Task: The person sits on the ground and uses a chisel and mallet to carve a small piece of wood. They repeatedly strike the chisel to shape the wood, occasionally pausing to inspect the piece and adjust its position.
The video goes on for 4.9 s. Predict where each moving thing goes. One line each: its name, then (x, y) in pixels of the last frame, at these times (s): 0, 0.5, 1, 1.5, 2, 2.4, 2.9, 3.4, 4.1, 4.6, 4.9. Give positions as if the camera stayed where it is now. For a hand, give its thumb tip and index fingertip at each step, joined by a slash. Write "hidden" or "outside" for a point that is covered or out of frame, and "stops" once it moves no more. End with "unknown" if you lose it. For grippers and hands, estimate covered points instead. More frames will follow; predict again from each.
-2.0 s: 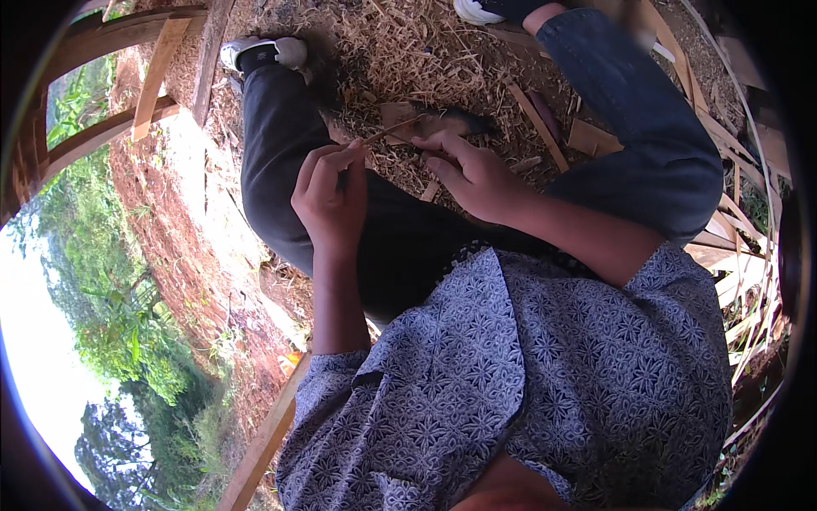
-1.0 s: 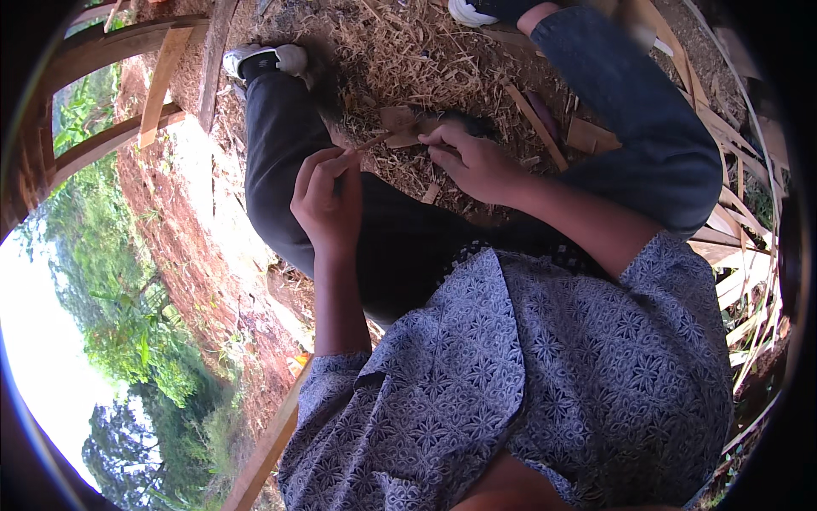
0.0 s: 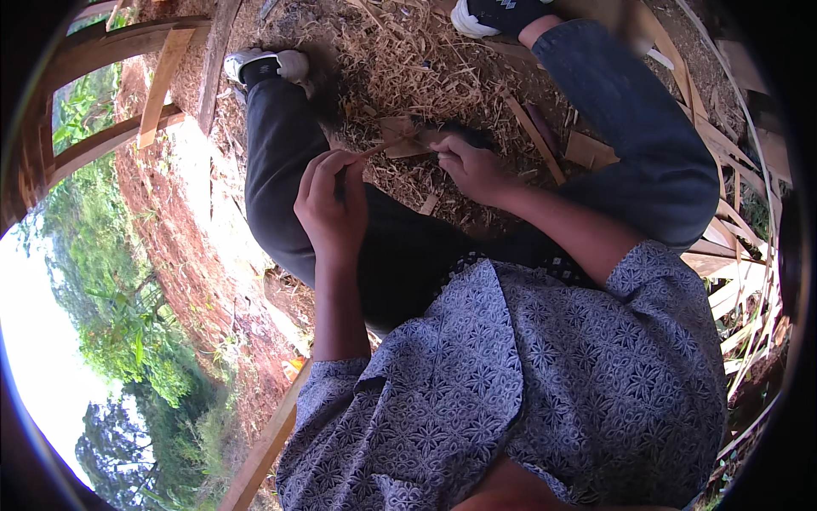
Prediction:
thin wooden stick: (384, 146) (378, 148) (371, 146) (374, 147) (375, 145) (376, 149) (378, 149) (383, 147) (380, 151) (371, 153) (395, 171)
small carving knife: (431, 148) (419, 149) (424, 156) (415, 149) (429, 150) (408, 165) (409, 158) (432, 155) (397, 164) (418, 155) (440, 191)
left hand: (354, 159)/(350, 158) (345, 161)/(342, 159) (338, 163)/(333, 162) (343, 162)/(337, 161) (341, 162)/(336, 161) (339, 163)/(332, 163) (347, 159)/(339, 159) (350, 163)/(342, 161) (350, 168)/(342, 167) (337, 167)/(331, 168) (385, 193)/(377, 191)
right hand: (433, 168)/(428, 153) (428, 158)/(421, 144) (430, 174)/(423, 158) (430, 164)/(424, 145) (433, 156)/(429, 143) (415, 178)/(406, 159) (426, 180)/(418, 162) (433, 163)/(428, 145) (415, 179)/(402, 159) (426, 164)/(415, 145) (443, 192)/(431, 180)

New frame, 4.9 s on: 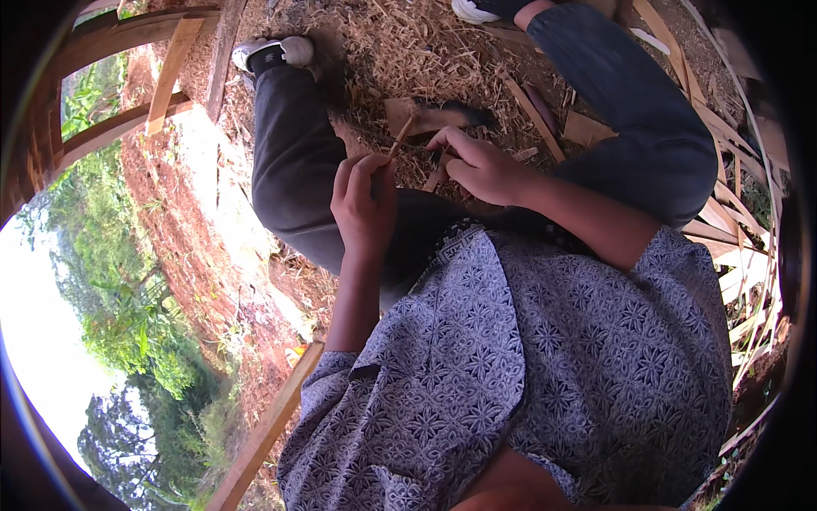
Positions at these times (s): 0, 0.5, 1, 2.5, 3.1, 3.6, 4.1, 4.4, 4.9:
thin wooden stick: (398, 141) (409, 166) (403, 163) (406, 161) (405, 159) (396, 159) (400, 153) stops
small carving knife: (442, 164) (423, 172) (415, 181) (439, 144) (429, 160) (436, 142) (431, 138) (429, 133) (444, 116)
left hand: (388, 162)/(381, 159) (423, 209)/(419, 204) (426, 219)/(424, 203) (431, 218)/(430, 203) (430, 217)/(427, 199) (431, 193)/(421, 189) (458, 180)/(434, 199) (458, 173)/(432, 198) (456, 173)/(430, 198)
right hand: (445, 163)/(433, 154) (443, 173)/(447, 162) (432, 183)/(443, 176) (454, 149)/(466, 145) (445, 162)/(456, 156) (439, 148)/(452, 145) (435, 144)/(448, 137) (433, 142)/(445, 136) (443, 117)/(458, 114)

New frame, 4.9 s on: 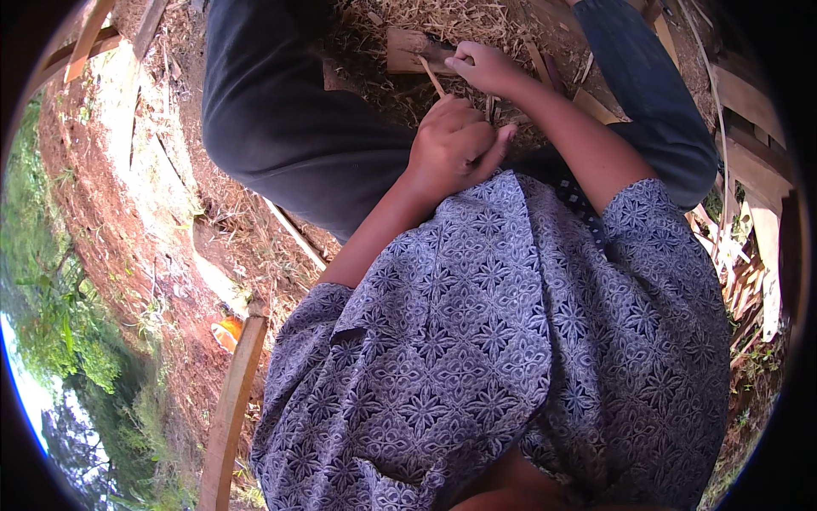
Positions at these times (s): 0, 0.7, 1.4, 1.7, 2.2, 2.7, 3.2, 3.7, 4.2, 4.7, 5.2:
small carving knife: (444, 61) (441, 59) (430, 63) (437, 51) (449, 76) (444, 57) (457, 81) (440, 61) (455, 87) (437, 56) (441, 53)
left hand: (505, 125)/(472, 149) (504, 126)/(473, 146) (502, 121)/(470, 144) (502, 129)/(469, 149) (514, 154)/(484, 160) (520, 160)/(493, 163) (522, 163)/(500, 163) (525, 160)/(498, 165) (503, 141)/(478, 154) (499, 131)/(474, 148) (488, 119)/(462, 138)
right hand: (446, 62)/(458, 63) (449, 61)/(465, 63) (435, 67)/(454, 69) (440, 51)/(462, 54) (463, 82)/(492, 81) (451, 56)/(480, 59) (473, 85)/(504, 85) (449, 62)/(475, 62) (465, 88)/(493, 92) (438, 61)/(466, 65) (445, 52)/(442, 72)

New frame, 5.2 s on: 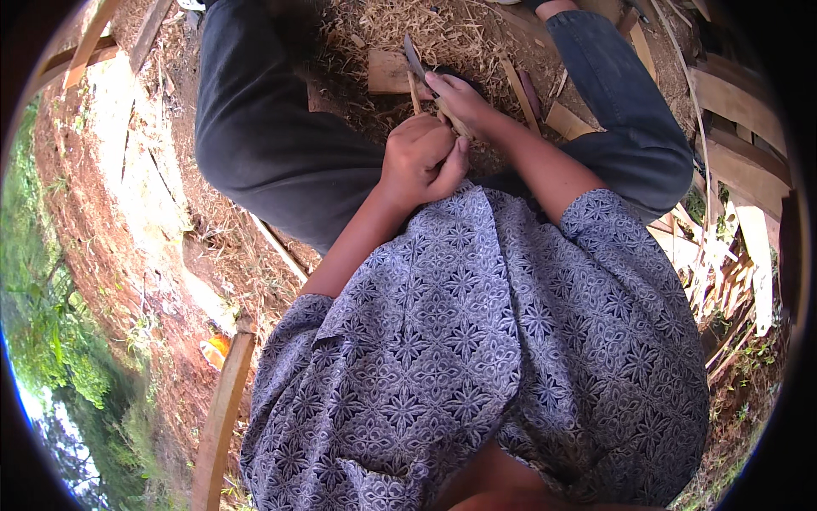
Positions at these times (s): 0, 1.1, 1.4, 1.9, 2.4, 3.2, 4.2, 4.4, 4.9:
thin wooden stick: (416, 103) (408, 63) (399, 53) (401, 47) (400, 43) (409, 52) (416, 56) (416, 52) (412, 58)
small carving knife: (423, 73) (416, 52) (401, 47) (414, 31) (412, 40) (413, 40) (421, 48) (415, 36) (427, 47)
left hand: (463, 137)/(438, 156) (462, 89)/(434, 110) (456, 72)/(431, 96) (462, 66)/(437, 88) (461, 63)/(437, 87) (489, 87)/(464, 98) (502, 101)/(479, 108) (501, 99)/(477, 105) (487, 93)/(464, 106)
right hand: (426, 72)/(424, 91) (425, 52)/(456, 49) (411, 43)/(438, 39) (420, 32)/(450, 38) (414, 41)/(444, 45) (418, 40)/(451, 40) (429, 46)/(458, 37) (420, 37)/(448, 38) (434, 48)/(465, 46)

